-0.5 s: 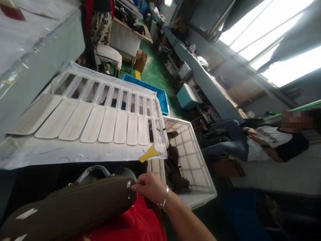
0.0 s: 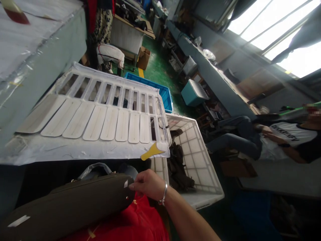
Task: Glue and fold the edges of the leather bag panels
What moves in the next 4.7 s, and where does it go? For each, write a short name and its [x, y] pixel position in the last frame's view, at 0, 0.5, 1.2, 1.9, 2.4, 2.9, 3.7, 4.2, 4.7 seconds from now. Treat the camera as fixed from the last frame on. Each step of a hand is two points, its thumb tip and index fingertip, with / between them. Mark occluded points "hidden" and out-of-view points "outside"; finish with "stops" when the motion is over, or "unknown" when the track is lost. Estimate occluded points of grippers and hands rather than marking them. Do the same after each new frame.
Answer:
olive leather bag with studded base panel: [75, 206] [85, 202] [74, 206] [72, 207] [69, 210] [68, 214] [75, 208] [76, 205] [73, 210]
right hand: [131, 187]/[136, 192] [128, 184]/[134, 190] [122, 184]/[133, 190] [121, 184]/[133, 190] [127, 187]/[134, 193] [130, 188]/[136, 193] [133, 185]/[136, 192] [132, 184]/[137, 191] [130, 188]/[137, 186]

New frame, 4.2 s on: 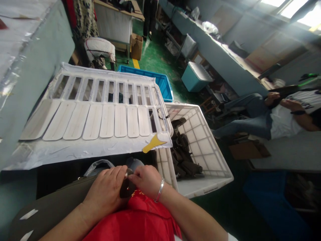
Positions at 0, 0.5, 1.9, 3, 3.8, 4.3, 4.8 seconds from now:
olive leather bag with studded base panel: [74, 201] [73, 205] [72, 209] [78, 199] [61, 212] [51, 214] [49, 217]
left hand: [125, 187]/[128, 169] [128, 189]/[127, 172] [125, 197]/[134, 170] [129, 193]/[126, 170] outside outside outside
right hand: [129, 176]/[136, 183] [128, 180]/[136, 178] [130, 182]/[133, 177] [130, 182]/[133, 174] [57, 238]/[63, 185] outside/[16, 204] outside/[16, 203]

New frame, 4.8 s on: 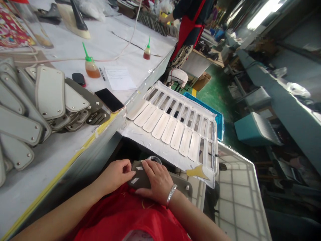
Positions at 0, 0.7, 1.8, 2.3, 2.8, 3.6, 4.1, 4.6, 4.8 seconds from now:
olive leather bag with studded base panel: [158, 183] [159, 180] [160, 182] [163, 185] [167, 185] [164, 181] [163, 180] [161, 179] [161, 178]
left hand: [135, 172]/[127, 174] [134, 165]/[139, 160] unknown
right hand: [136, 192]/[142, 161] [135, 191]/[143, 159] [153, 200]/[157, 176] [194, 195]/[197, 200] [193, 191]/[197, 198] [159, 200]/[169, 169] [156, 199]/[166, 167] [147, 190]/[155, 163] [147, 189]/[155, 162]

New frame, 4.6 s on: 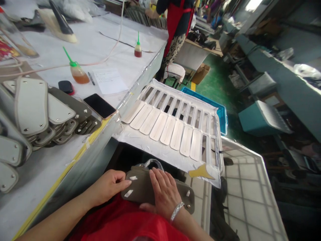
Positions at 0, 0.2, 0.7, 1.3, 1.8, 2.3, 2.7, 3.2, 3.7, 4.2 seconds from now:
olive leather bag with studded base panel: [157, 189] [157, 189] [157, 190] [158, 194] [158, 193] [155, 192] [153, 190] [153, 192] [151, 193] [155, 192]
left hand: [132, 180]/[119, 188] [131, 179]/[118, 187] [131, 179]/[118, 186] [131, 181]/[118, 187] [130, 181]/[118, 185] [131, 180]/[121, 183] [131, 178]/[119, 181] [131, 177]/[120, 181] [127, 192]/[118, 189] [128, 184]/[123, 186]
right hand: [142, 204]/[150, 171] [142, 202]/[150, 171] [135, 204]/[136, 175] [131, 205]/[136, 173] [128, 200]/[135, 176] [132, 210]/[138, 171] [132, 207]/[139, 169] [129, 193]/[134, 172] [129, 185]/[134, 174] [127, 181]/[137, 175]

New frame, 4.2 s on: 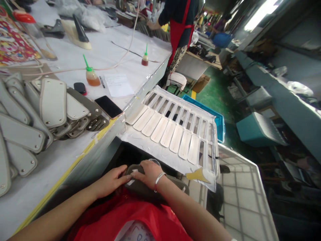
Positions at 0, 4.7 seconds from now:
olive leather bag with studded base panel: [155, 185] [84, 236]
right hand: [132, 174]/[140, 170] [98, 214]/[100, 187]

